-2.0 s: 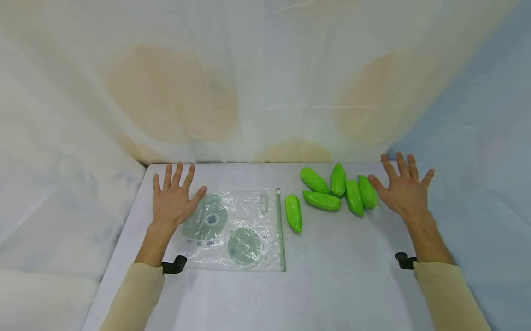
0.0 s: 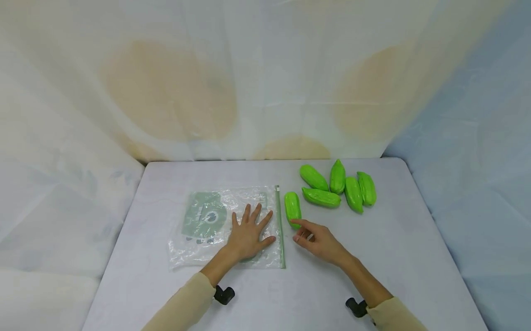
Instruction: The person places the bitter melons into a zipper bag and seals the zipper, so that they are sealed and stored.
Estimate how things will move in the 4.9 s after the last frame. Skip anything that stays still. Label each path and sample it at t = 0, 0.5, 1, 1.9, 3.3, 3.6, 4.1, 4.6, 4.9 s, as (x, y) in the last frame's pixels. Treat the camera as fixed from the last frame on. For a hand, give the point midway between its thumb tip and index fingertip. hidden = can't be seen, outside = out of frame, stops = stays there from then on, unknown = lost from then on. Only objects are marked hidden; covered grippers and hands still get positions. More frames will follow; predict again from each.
clear zipper bag with green print: (229, 228) (227, 232) (225, 238) stops
left hand: (275, 224) (273, 231) (271, 237) (267, 235) (265, 233) (268, 235) stops
right hand: (294, 230) (287, 236) (285, 237) (280, 237) stops

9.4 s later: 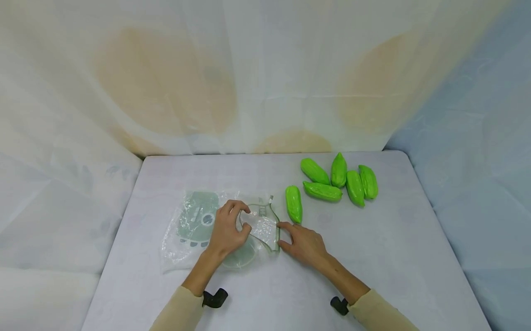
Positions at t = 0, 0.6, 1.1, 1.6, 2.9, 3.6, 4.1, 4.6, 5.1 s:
left hand: (248, 219) (252, 224) (257, 225) (259, 224) stops
right hand: (279, 234) (279, 234) (279, 233) (279, 233) (279, 232) (278, 233) (280, 231) (295, 209) (298, 205)

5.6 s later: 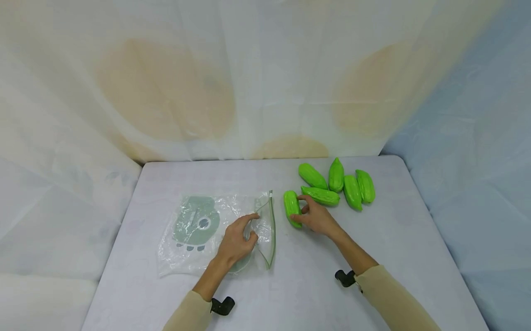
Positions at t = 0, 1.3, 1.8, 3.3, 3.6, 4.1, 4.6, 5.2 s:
green bitter melon: (292, 210) (282, 224) (272, 233) (264, 231) (264, 231) (262, 235) stops
right hand: (295, 207) (288, 222) (277, 231) (281, 233) (283, 232) (282, 233) (281, 234) (309, 205)

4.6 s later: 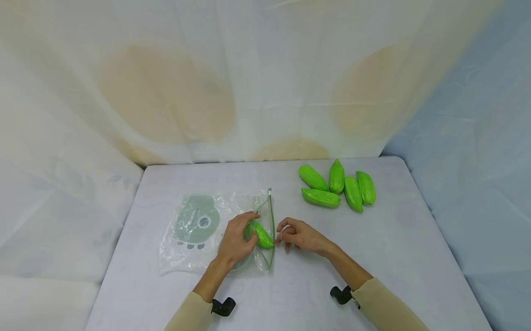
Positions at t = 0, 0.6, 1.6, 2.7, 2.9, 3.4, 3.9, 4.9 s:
green bitter melon: (320, 198) (320, 198) (321, 198) (321, 199) (321, 199) (321, 198) (316, 200) (297, 216)
right hand: (280, 234) (308, 205) (329, 194) (327, 199) (327, 199) (327, 199) (322, 201) (307, 214)

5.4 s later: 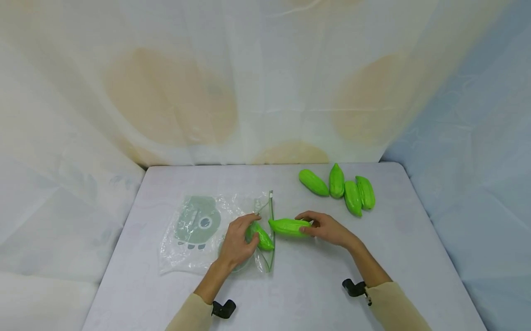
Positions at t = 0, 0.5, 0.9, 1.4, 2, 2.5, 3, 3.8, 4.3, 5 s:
green bitter melon: (290, 228) (284, 232) (282, 232) (278, 232) (276, 232) (273, 234) (271, 234) (266, 235) (265, 239) (262, 239)
right hand: (299, 225) (292, 230) (290, 229) (286, 230) (284, 230) (282, 231) (284, 231) (281, 235) (277, 239) (278, 242)

